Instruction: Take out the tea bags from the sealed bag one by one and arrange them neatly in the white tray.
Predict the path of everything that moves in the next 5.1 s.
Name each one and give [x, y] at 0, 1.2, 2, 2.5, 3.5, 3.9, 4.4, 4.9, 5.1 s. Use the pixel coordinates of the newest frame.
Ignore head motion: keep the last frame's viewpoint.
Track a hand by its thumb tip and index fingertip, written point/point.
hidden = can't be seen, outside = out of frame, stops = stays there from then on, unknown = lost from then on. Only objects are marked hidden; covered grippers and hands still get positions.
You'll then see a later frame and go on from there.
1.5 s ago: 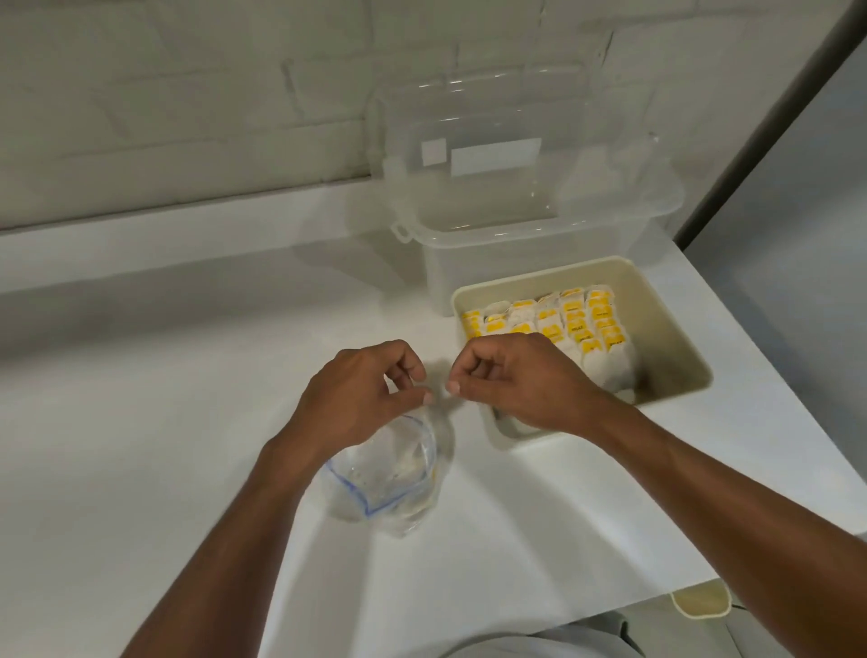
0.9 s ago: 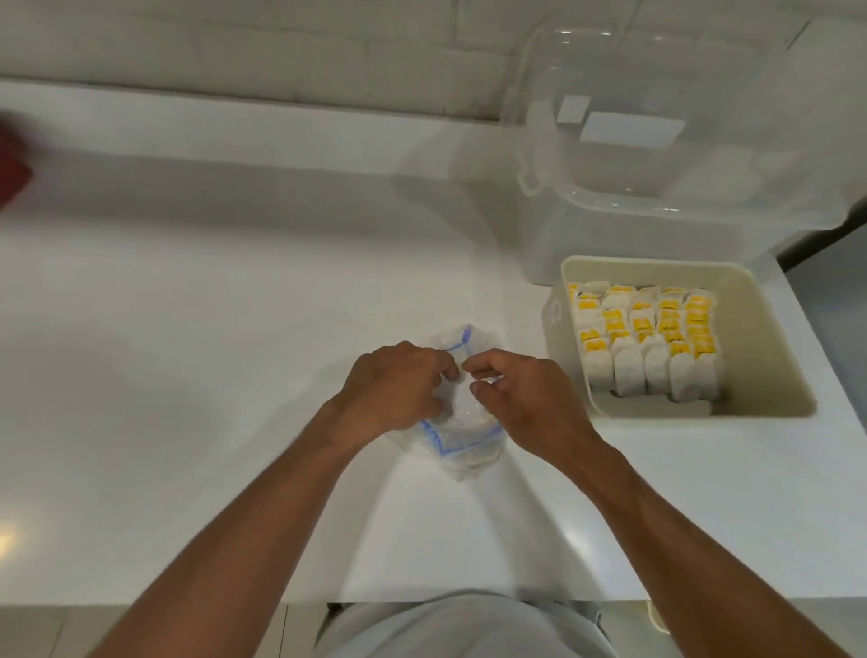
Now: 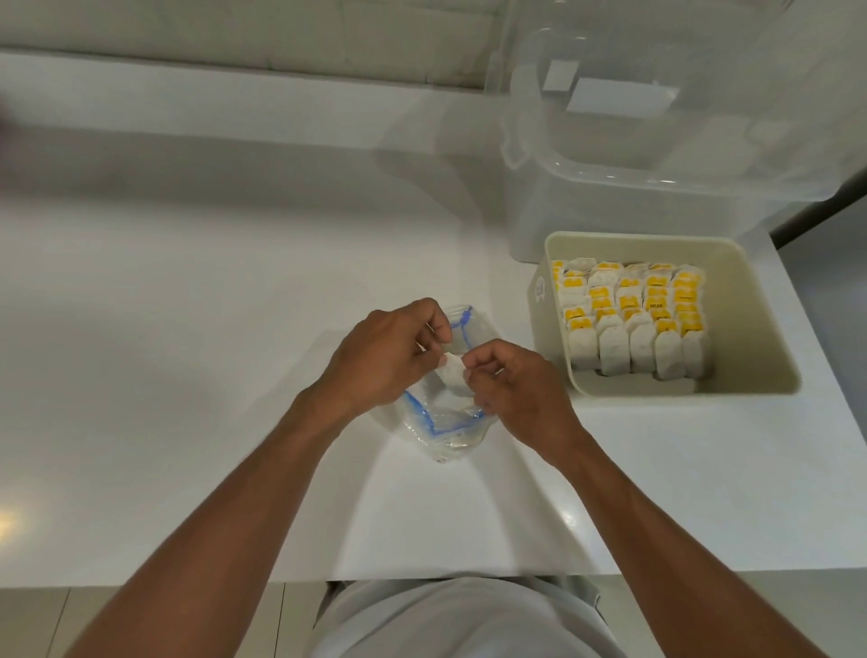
clear zip bag with blue seal: [447, 400] [461, 416] [437, 391] stops
white tea bag with yellow tag: [454, 369] [484, 360] [459, 360] [458, 351] [452, 365] [535, 344] [663, 327] [638, 358] [629, 369]
white tea bag with yellow tag: hidden hidden [421, 370] [429, 361] [430, 342] [506, 327] [622, 321] [590, 365] [588, 362]
left hand: [440, 354]/[442, 341] [479, 406]/[466, 413] [412, 352]/[425, 344] [417, 339]/[426, 337] [439, 338]/[455, 320] [510, 323]/[532, 312] [608, 302]/[624, 301] [593, 337]/[591, 339] [598, 324]/[586, 325]
right hand: [470, 372]/[464, 368] [489, 354]/[489, 354] [467, 357]/[468, 356] [464, 347]/[465, 348] [452, 360]/[456, 337] [536, 341]/[536, 320] [659, 318]/[655, 302] [649, 343]/[637, 339] [629, 348]/[632, 343]

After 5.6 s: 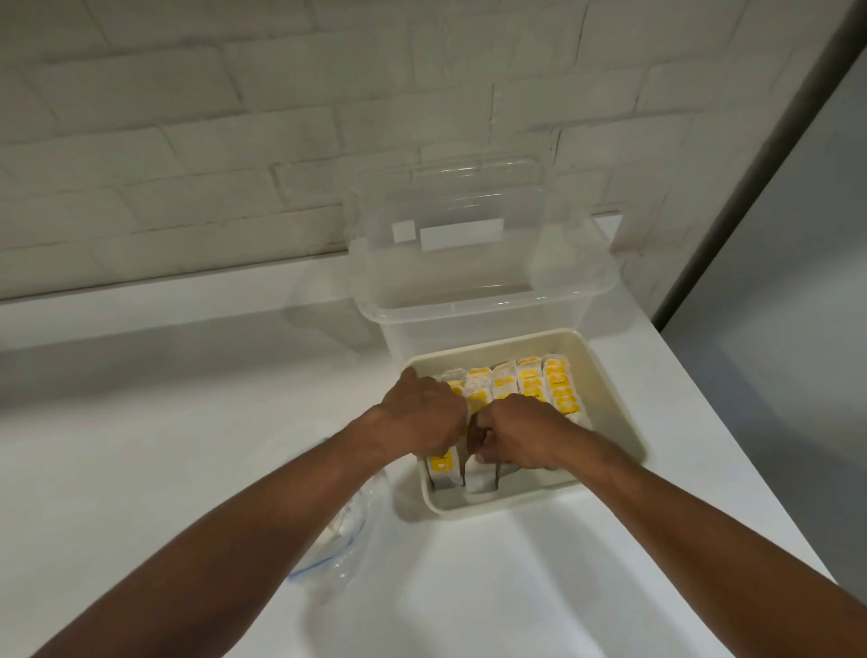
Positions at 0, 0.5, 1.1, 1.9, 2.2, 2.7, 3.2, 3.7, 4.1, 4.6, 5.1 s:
white tea bag with yellow tag: [317, 509] [317, 509] [317, 509] [317, 509] [317, 509] [317, 509] [317, 509] [319, 505] [320, 489] [330, 478] [325, 475]
left hand: [439, 427]/[438, 437] [433, 414]/[433, 417] [447, 451]/[437, 423] [438, 434]/[435, 415] [447, 426]/[440, 415] [427, 424]/[414, 413] [309, 468]/[313, 465] [318, 496]/[307, 495] [309, 481]/[307, 479] [325, 523]/[312, 507] [325, 522]/[319, 511]
right hand: [477, 457]/[472, 451] [468, 444]/[462, 434] [472, 438]/[468, 426] [473, 443]/[474, 434] [460, 441]/[469, 429] [430, 420]/[441, 417] [342, 466]/[336, 461] [308, 516]/[314, 483] [306, 496]/[320, 492] [315, 483]/[323, 477] [311, 476]/[331, 478]

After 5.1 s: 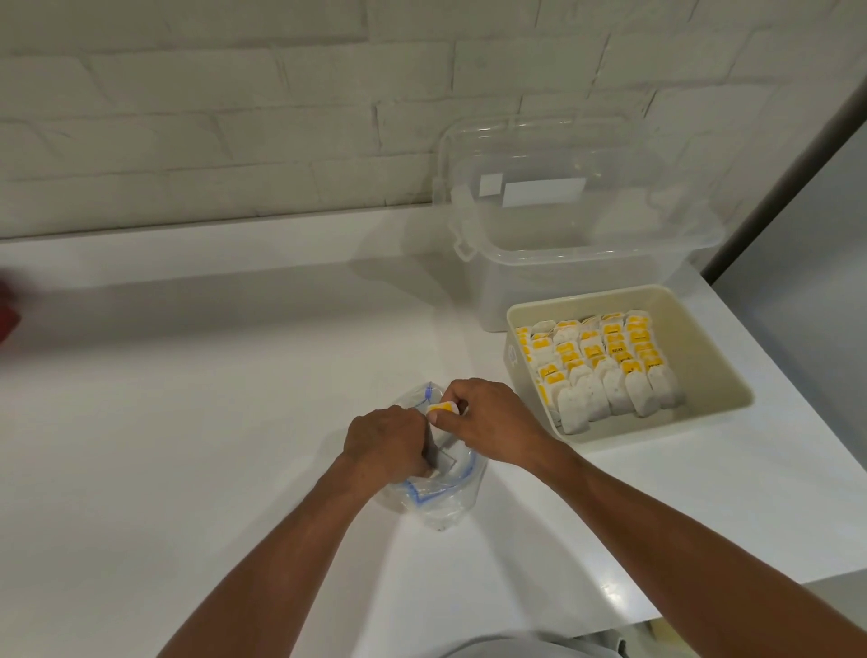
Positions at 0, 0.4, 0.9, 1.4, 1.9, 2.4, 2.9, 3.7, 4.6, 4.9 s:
clear zip bag with blue seal: [438, 472] [429, 445] stops
white tea bag with yellow tag: [443, 411] [447, 411] [448, 411] [448, 412] [441, 415] [453, 389] [587, 374] [627, 404] [608, 400] [608, 396]
white tea bag with yellow tag: hidden [424, 442] [427, 437] [419, 423] [409, 407] [433, 374] [551, 370] [585, 411] [579, 403] [579, 400]
left hand: [434, 459]/[423, 450] [414, 430]/[427, 430] [413, 444]/[427, 430] [411, 411]/[419, 402] [413, 406]/[429, 386] [444, 376]/[452, 360] [563, 362]/[576, 352] [603, 403]/[605, 388] [602, 410]/[578, 371] [604, 407]/[579, 372]
right hand: [429, 412]/[446, 415] [437, 404]/[446, 416] [446, 409]/[443, 406] [452, 409]/[444, 403] [437, 408]/[441, 400] [456, 389]/[456, 373] [595, 364]/[593, 359] [643, 395]/[641, 391] [624, 408]/[624, 393] [618, 407]/[624, 387]

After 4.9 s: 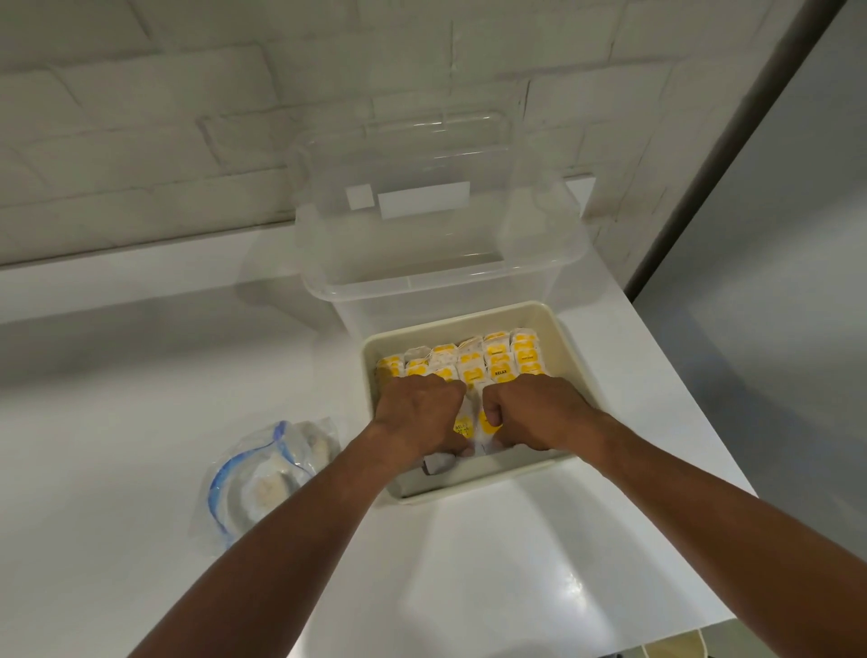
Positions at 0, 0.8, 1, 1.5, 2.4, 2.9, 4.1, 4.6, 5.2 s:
clear zip bag with blue seal: [267, 478] [267, 478] [267, 478] [267, 478] [270, 524] [287, 511] [290, 493] stops
white tea bag with yellow tag: [272, 490] [272, 490] [272, 490] [272, 490] [281, 496] [288, 515] [243, 518] [267, 488] [289, 454]
left hand: [473, 443]/[451, 403] [458, 425]/[438, 402] [453, 417]/[430, 401] [328, 441]/[305, 431] [260, 484]/[262, 482] [271, 471]/[291, 439] [255, 455]/[250, 452] [261, 450]/[271, 449] [271, 441]/[282, 438]
right hand: [488, 442]/[496, 419] [477, 429]/[491, 413] [450, 420]/[467, 412] [334, 447]/[352, 439] [259, 504]/[275, 482] [274, 514]/[293, 510] [253, 506]/[253, 498] [275, 478]/[273, 471] [296, 450]/[294, 443]

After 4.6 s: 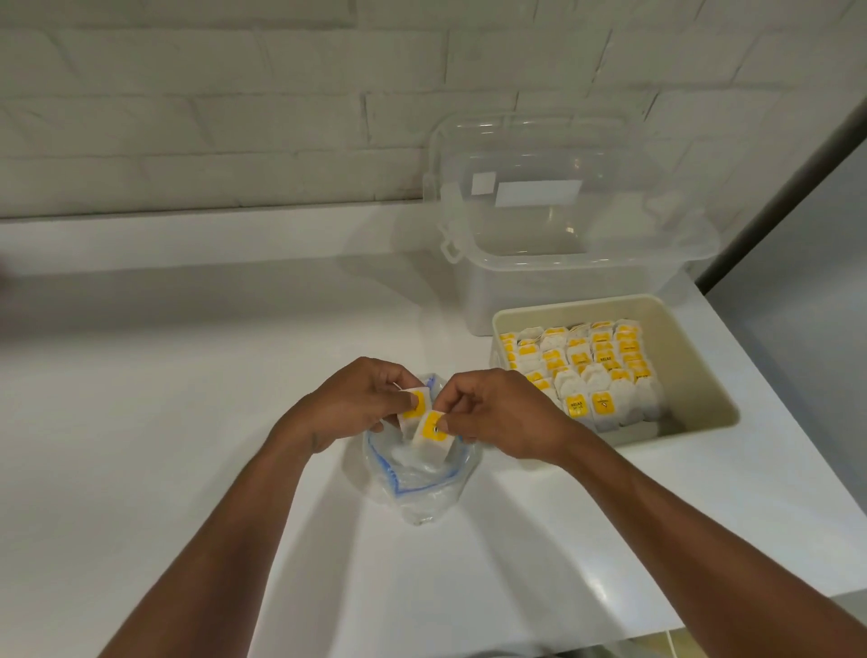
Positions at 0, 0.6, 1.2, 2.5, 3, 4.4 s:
white tea bag with yellow tag: [433, 433] [457, 403] [590, 388] [669, 399] [657, 407] [656, 398]
white tea bag with yellow tag: [413, 407] [425, 405] [551, 370] [632, 407] [629, 413] [629, 402]
left hand: [417, 400]/[425, 401] [433, 391]/[441, 391] [552, 363]/[553, 356] [637, 391]/[625, 377] [636, 409]/[609, 366] [644, 397]/[615, 366]
right hand: [440, 424]/[439, 418] [460, 401]/[460, 394] [594, 384]/[592, 376] [676, 376]/[680, 383] [655, 393]/[645, 364] [641, 384]/[632, 359]

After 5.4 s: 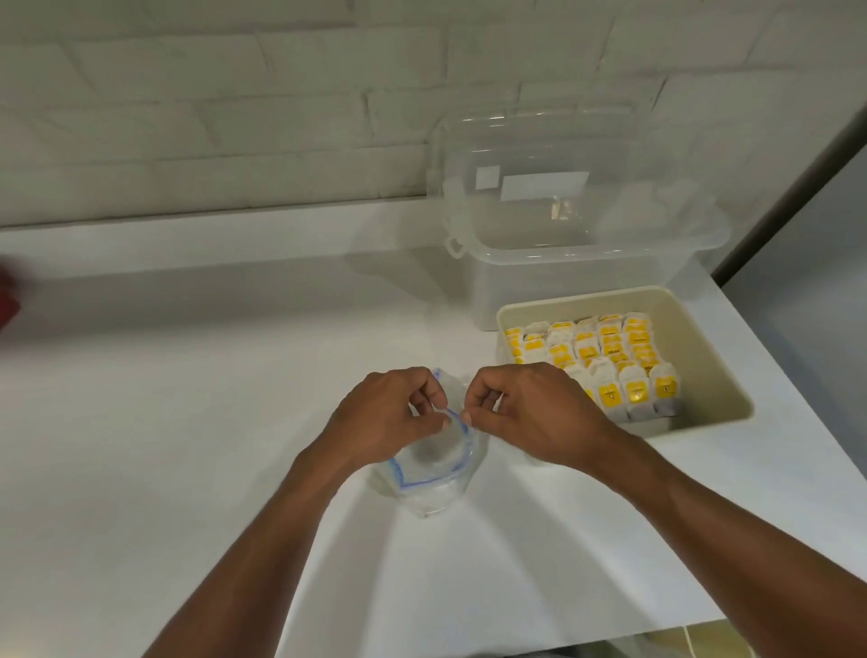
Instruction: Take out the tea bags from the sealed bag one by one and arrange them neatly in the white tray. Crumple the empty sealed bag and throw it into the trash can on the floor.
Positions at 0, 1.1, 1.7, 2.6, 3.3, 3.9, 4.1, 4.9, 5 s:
white tea bag with yellow tag: hidden hidden [429, 420] [447, 390] [527, 376] [568, 435] [543, 435] hidden hidden
left hand: [446, 418]/[440, 406] [417, 458]/[433, 382] [425, 413]/[418, 418] [455, 420]/[439, 413] [528, 423]/[525, 386] [472, 399]/[470, 388] [457, 424]/[456, 415] [459, 431]/[468, 420] [447, 419]/[439, 414]
right hand: [464, 411]/[475, 410] [432, 423]/[466, 365] [445, 420]/[453, 382] [456, 377]/[455, 372] [533, 367]/[532, 366] [566, 431]/[566, 425] [546, 427]/[544, 425] [476, 417]/[463, 395] [463, 410]/[444, 372]

